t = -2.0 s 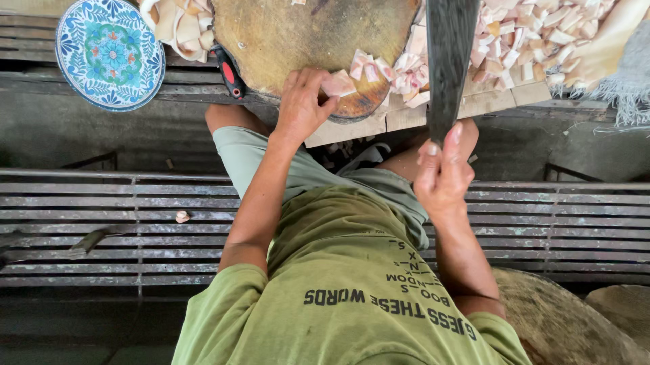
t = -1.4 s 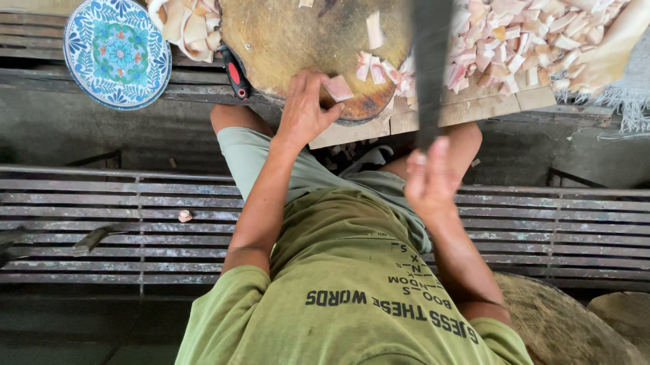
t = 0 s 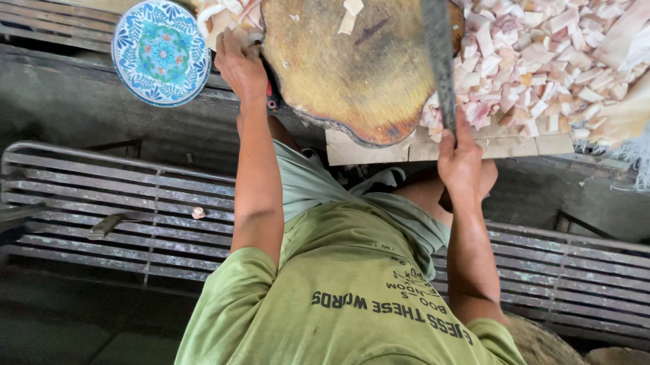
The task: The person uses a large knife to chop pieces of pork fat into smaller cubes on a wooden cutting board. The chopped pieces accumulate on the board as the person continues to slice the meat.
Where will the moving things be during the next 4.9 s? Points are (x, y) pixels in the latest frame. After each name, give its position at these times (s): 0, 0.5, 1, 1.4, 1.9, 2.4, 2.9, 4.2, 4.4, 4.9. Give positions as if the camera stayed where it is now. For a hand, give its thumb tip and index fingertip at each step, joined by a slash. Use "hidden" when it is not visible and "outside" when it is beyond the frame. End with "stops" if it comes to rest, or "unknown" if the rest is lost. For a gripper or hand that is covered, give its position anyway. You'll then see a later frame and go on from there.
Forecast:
large machete-style knife: (442, 66) (427, 85) (423, 98) (454, 112) (461, 102) (453, 96) (447, 92) (422, 111) (419, 109) (460, 86)
white pork fat strip with a pink spot: hidden hidden (233, 19) (365, 58) (398, 110) (393, 110) (394, 111) (399, 113) (399, 107) hidden
left hand: (245, 48)/(227, 26) (254, 52)/(238, 38) (245, 23)/(239, 20) (348, 54)/(350, 40) (371, 132)/(370, 104) (371, 130)/(370, 108) (379, 129)/(378, 109) (392, 130)/(382, 107) (389, 132)/(384, 112) (354, 89)/(353, 81)
right hand: (447, 138)/(459, 113) (431, 145)/(441, 120) (425, 152)/(434, 126) (441, 169)/(463, 139) (456, 177)/(478, 152) (455, 180)/(471, 151) (456, 173)/(469, 144) (436, 187)/(450, 162) (435, 184)/(444, 157) (478, 152)/(480, 127)

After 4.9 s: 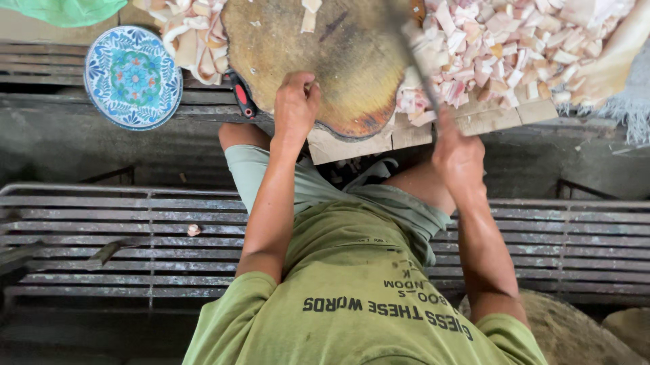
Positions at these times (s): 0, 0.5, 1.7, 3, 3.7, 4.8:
large machete-style knife: (416, 66) (361, 41) (425, 90) (409, 77) (444, 72) (465, 74)
long pork fat strip with tan skin: hidden (175, 18) (348, 93) (362, 97) (356, 98) (340, 102)
left hand: (314, 84)/(311, 76) (206, 24)/outside (364, 99)/(363, 73) (357, 112)/(358, 87) (361, 110)/(358, 91) (365, 108)/(357, 90)
right hand: (445, 130)/(442, 105) (378, 96)/(382, 63) (424, 159)/(439, 126) (432, 158)/(434, 125) (451, 149)/(465, 121) (454, 160)/(476, 135)

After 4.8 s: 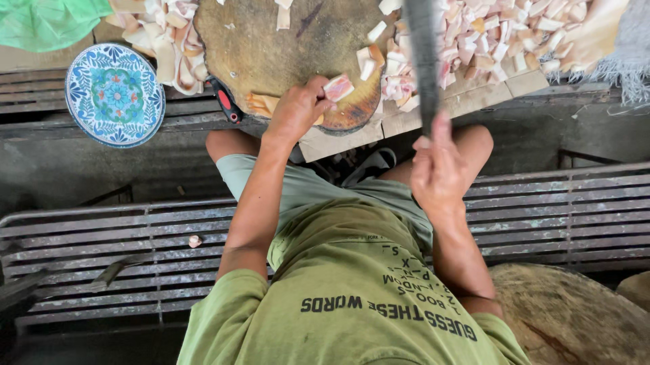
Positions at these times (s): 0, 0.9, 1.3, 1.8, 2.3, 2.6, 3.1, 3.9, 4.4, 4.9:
large machete-style knife: (425, 61) (343, 96) (378, 96) (338, 107) (402, 92) (418, 81) (375, 96) (444, 76) (412, 83) (398, 79)
long pork fat strip with tan skin: (310, 101) (297, 109) (302, 113) (287, 99) (335, 96) (331, 95) (324, 107) (331, 96) stops
left hand: (335, 105)/(325, 88) (324, 118)/(309, 85) (298, 126)/(289, 105) (287, 98)/(290, 96) (320, 114)/(327, 93) (321, 124)/(323, 98) (312, 132)/(303, 110) (323, 123)/(315, 101) (319, 117)/(312, 105) (321, 115)/(316, 104)
right hand: (426, 148)/(442, 121) (384, 173)/(380, 143) (394, 156)/(398, 124) (382, 176)/(380, 147) (413, 169)/(423, 140) (425, 173)/(440, 149) (394, 184)/(402, 155) (424, 164)/(442, 142) (414, 164)/(425, 138) (408, 158)/(418, 132)

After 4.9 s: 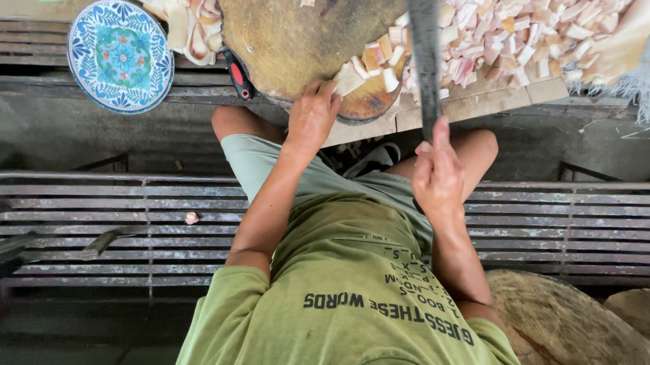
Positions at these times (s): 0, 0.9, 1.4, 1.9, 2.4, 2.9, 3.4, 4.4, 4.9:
large machete-style knife: (427, 66) (370, 67) (361, 79) (385, 61) (386, 59) (381, 73) (402, 65) (515, 11) (418, 23)
honing steel with red and black handle: (237, 73) (237, 73) (237, 73) (237, 73) (237, 73) (237, 73) (232, 72) (334, 53) outside
thin pale pork skin strip: hidden hidden hidden hidden hidden hidden hidden (338, 32) outside
left hand: (338, 98)/(334, 85) (335, 94)/(330, 90) (335, 95)/(334, 91) (290, 80)/(285, 79) (237, 72)/(226, 60) (221, 60)/(225, 56) (233, 63)/(237, 63) (294, 142)/(293, 139) (328, 30)/(315, 28)
right hand: (425, 149)/(440, 124) (405, 155)/(408, 126) (398, 162)/(400, 133) (437, 127)/(428, 102) (397, 119)/(404, 102) (376, 162)/(377, 156) (378, 169)/(382, 158) (413, 128)/(419, 118) (395, 128)/(399, 128)

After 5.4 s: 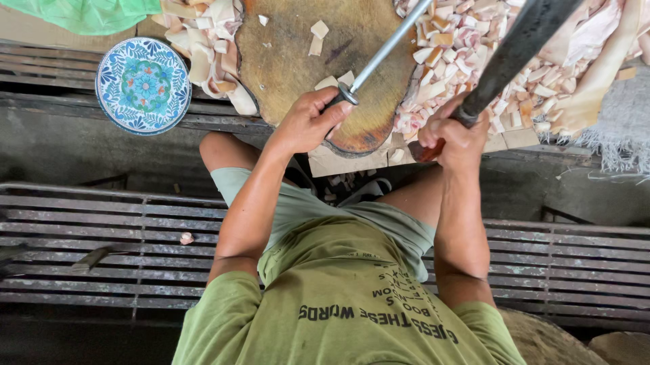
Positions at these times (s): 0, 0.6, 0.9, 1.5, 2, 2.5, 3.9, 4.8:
large machete-style knife: (513, 56) (371, 94) (536, 58) (484, 149) (361, 108) (484, 98) (431, 79) (396, 114)
honing steel with red and black handle: (378, 58) (393, 62) (401, 118) (349, 110) (369, 65) (377, 108) (433, 98) (265, 51)
thin pale pork skin strip: (335, 85) (335, 85) (335, 85) (335, 85) (335, 85) (335, 85) (335, 85) (345, 96)
left hand: (349, 108)/(345, 116) (319, 129)/(312, 128) (334, 165)/(328, 157) (286, 178)/(283, 174) (326, 132)/(321, 130) (306, 169)/(302, 166) (353, 150)/(341, 145) (331, 112)/(335, 96)
right hand: (438, 123)/(445, 115) (376, 205)/(380, 199) (423, 142)/(430, 139) (472, 158)/(475, 151) (370, 202)/(375, 199) (471, 169)/(475, 167) (383, 193)/(388, 189) (397, 170)/(391, 168)

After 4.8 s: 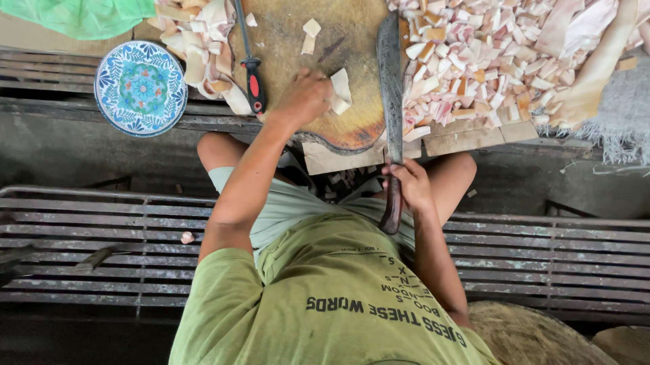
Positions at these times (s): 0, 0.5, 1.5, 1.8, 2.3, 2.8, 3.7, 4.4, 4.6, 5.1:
large machete-style knife: (392, 112) (399, 110) (476, 85) (408, 85) (400, 88) (398, 86) (356, 108) (369, 101) (342, 128) (448, 74)
thin pale pork skin strip: (339, 92) (338, 95) (367, 101) (359, 103) (350, 106) (344, 109) (333, 115) (333, 112) (333, 112) hidden
left hand: (327, 110)/(331, 94) (336, 109)/(334, 98) (335, 126)/(340, 104) (329, 128)/(325, 105) (327, 129)/(326, 109) (327, 128)/(326, 110) (328, 130)/(326, 113) (316, 124)/(305, 113) (297, 106)/(290, 104) (332, 30)/(320, 14)
right hand: (394, 167)/(388, 165) (395, 159)/(392, 159) (449, 161)/(466, 143) (434, 166)/(435, 138) (425, 167)/(428, 136) (424, 168)/(428, 138) (396, 180)/(393, 151) (403, 187)/(406, 157) (399, 194)/(393, 168) (444, 143)/(460, 115)

